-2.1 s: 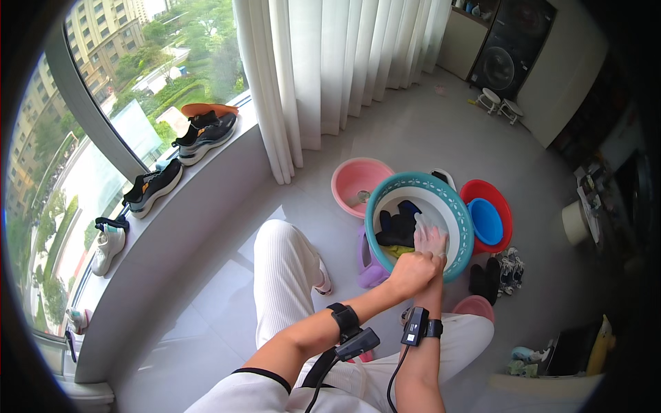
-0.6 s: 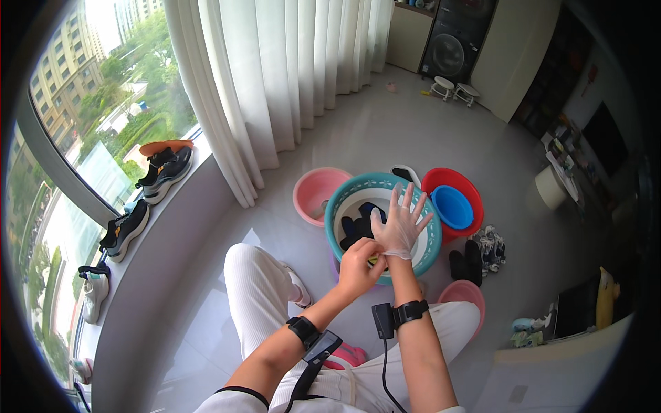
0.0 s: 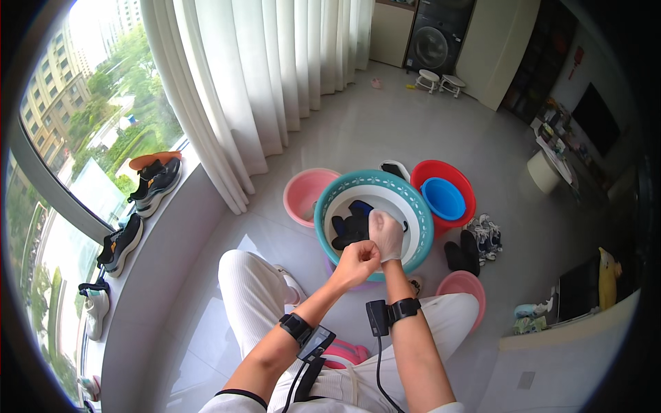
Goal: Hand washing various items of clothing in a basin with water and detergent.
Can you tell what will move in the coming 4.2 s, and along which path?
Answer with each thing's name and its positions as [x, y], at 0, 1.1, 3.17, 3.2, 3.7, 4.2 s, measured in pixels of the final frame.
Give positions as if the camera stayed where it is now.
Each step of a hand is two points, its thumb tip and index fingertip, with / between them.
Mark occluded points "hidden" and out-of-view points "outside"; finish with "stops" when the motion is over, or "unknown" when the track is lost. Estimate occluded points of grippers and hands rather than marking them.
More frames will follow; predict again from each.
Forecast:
blue and black cloth: [351, 225] [351, 225] [336, 221] [343, 223] [358, 231] [315, 228]
yellow and black cloth: [358, 253] [358, 253] [357, 244] [365, 246] [343, 253] [305, 247]
left hand: [376, 260]/[377, 258] [388, 267]/[385, 261] [338, 216]/[349, 218] [340, 218]/[350, 221] [340, 222]/[342, 224] [308, 227]/[305, 213]
right hand: [368, 213]/[380, 202] [373, 224]/[379, 224] [347, 220]/[346, 221] [350, 220]/[350, 221] [402, 232]/[401, 227] [522, 303]/[521, 304]

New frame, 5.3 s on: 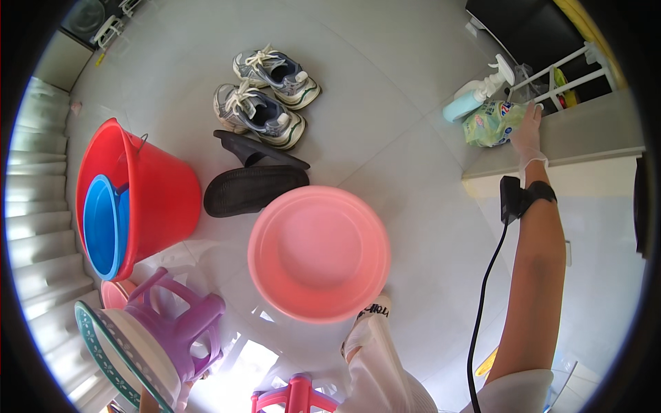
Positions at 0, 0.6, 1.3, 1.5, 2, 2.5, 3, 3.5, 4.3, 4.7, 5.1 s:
green detergent pouch: [494, 124] [492, 127] [496, 163] [458, 215] [392, 363] hidden hidden hidden hidden hidden hidden
small white screw cap: hidden [538, 110] [535, 141] [505, 158] [465, 217] [414, 187] hidden hidden hidden [96, 407] hidden
blue and black cloth: hidden hidden hidden [133, 352] [146, 340] [134, 353] [123, 383] stops
yellow and black cloth: hidden hidden hidden hidden [180, 352] [171, 355] outside stops
left hand: [153, 358]/[141, 353] [153, 364]/[141, 360] [157, 365]/[145, 361] [158, 362]/[146, 358] [167, 351]/[148, 348] [165, 357]/[140, 349] [163, 402]/[110, 366] unknown
right hand: [517, 125]/[530, 98] [518, 125]/[517, 121] [497, 172]/[492, 168] [483, 238]/[479, 233] [464, 276]/[472, 263] [437, 250]/[453, 244] unknown

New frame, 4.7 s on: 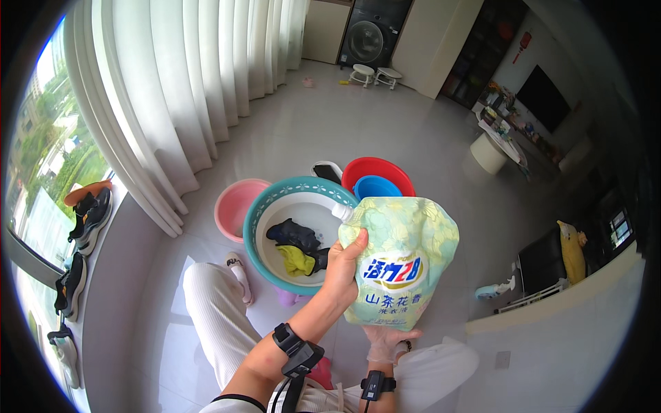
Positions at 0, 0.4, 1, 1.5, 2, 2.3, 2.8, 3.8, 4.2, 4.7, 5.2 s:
green detergent pouch: [399, 262] [412, 272] [419, 282] [415, 282] [408, 277] [400, 276] [389, 275] [375, 285] [375, 289] [366, 313] [337, 320]
small white screw cap: [340, 211] [377, 222] [395, 234] [382, 235] [369, 227] hidden hidden hidden hidden hidden hidden
left hand: [373, 230]/[378, 227] [378, 230]/[376, 200] [394, 238]/[404, 228] [394, 231]/[391, 227] [378, 226]/[376, 225] [359, 202]/[349, 220] [355, 241]/[364, 254] [361, 274]/[364, 282] [384, 280]/[375, 278] [380, 329]/[370, 326] [344, 343]/[333, 341]
right hand: [408, 325]/[390, 285] [411, 320]/[393, 290] [419, 326]/[404, 297] stops

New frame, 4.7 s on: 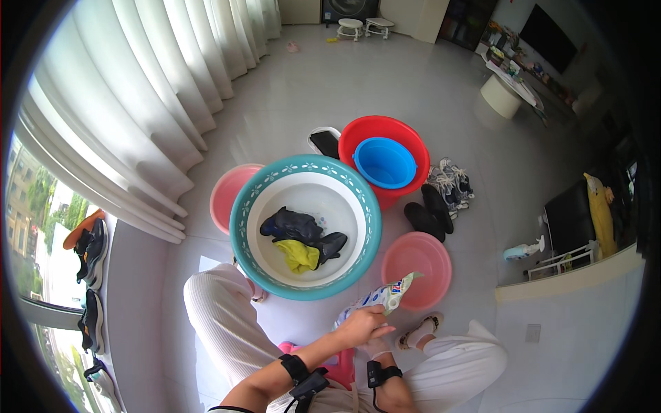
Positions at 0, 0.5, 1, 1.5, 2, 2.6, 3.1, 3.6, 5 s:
green detergent pouch: [378, 300] [348, 311] [350, 313] [361, 316] [360, 315] [362, 315] [359, 316] [363, 316] [493, 304]
small white screw cap: hidden hidden hidden hidden hidden [348, 307] hidden hidden [504, 285]
left hand: [391, 327]/[380, 323] [357, 336]/[347, 334] [338, 330]/[331, 326] [352, 314]/[349, 307] [350, 314]/[359, 309] [352, 309]/[358, 301] [349, 315]/[362, 309] [355, 309]/[356, 304] [333, 307]/[343, 298]
right hand: [360, 328]/[363, 318] [373, 306]/[370, 286] [366, 324]/[366, 323] [371, 326]/[372, 324] [371, 325]/[373, 322] [371, 324]/[375, 319] [371, 323]/[373, 321] [374, 322]/[375, 321] [506, 305]/[509, 302]

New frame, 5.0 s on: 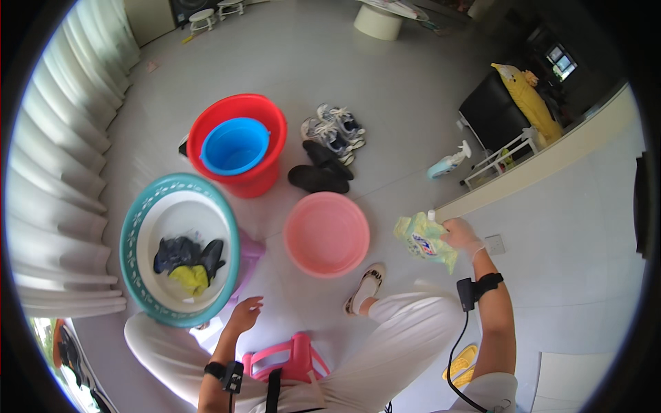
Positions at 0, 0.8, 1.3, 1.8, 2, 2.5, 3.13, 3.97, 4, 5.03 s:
green detergent pouch: [427, 240] [407, 257] stops
light blue pump bottle: [440, 168] [440, 168] [440, 168] [425, 170] [414, 145] [268, 222] hidden hidden hidden hidden
blue and black cloth: [178, 254] [178, 254] [178, 254] [178, 254] [178, 254] [178, 254] [178, 254] [184, 248] [186, 247] [192, 259]
left hand: [258, 307]/[264, 295] [264, 309]/[266, 303] [261, 303]/[261, 301] [275, 309]/[276, 306] [275, 313]/[275, 308] [271, 328]/[274, 322] [251, 323]/[258, 311] [166, 255]/[164, 247] [168, 255]/[164, 249] [183, 249]/[195, 246]
right hand: [442, 235]/[445, 231] [465, 163]/[461, 167] [467, 158]/[460, 167] [450, 158]/[448, 159] [427, 154]/[425, 153] [284, 212]/[283, 212] [287, 190]/[291, 188] [198, 242]/[203, 240] [196, 242]/[202, 240] [166, 249]/[175, 244]

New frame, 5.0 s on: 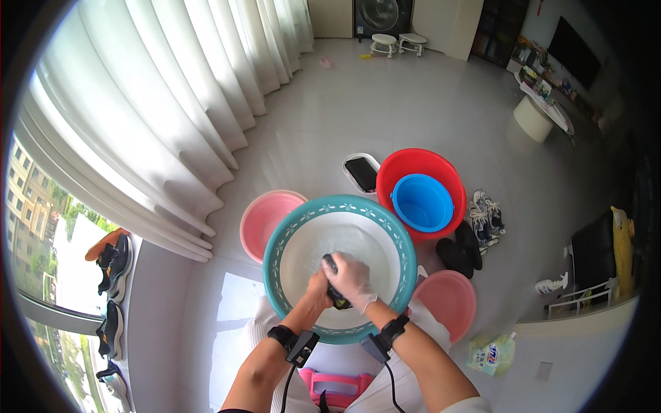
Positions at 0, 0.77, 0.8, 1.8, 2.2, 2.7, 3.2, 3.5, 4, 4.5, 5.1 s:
blue and black cloth: [333, 275] [326, 278] [328, 277] [347, 276] [358, 262] [355, 237] [345, 259] [337, 248] [321, 273] [347, 278] [327, 281]
yellow and black cloth: [340, 300] hidden hidden hidden [316, 265] stops
left hand: [326, 261]/[338, 264] [321, 258]/[338, 262] [321, 259]/[337, 262] [327, 257]/[322, 262] [319, 270]/[310, 265] [279, 225]/[277, 222] [314, 267]/[319, 261] [332, 263]/[317, 242] [317, 257]/[333, 263] [327, 272]/[324, 270] [326, 259]/[341, 261]
right hand: [325, 259]/[334, 259] [319, 283]/[325, 278] [316, 286]/[323, 281] [374, 268]/[365, 259] [391, 250]/[385, 234] [417, 234]/[416, 223] [386, 259]/[386, 247] [350, 265]/[363, 245] [308, 277]/[315, 277] [358, 266]/[360, 250] [316, 280]/[323, 279]

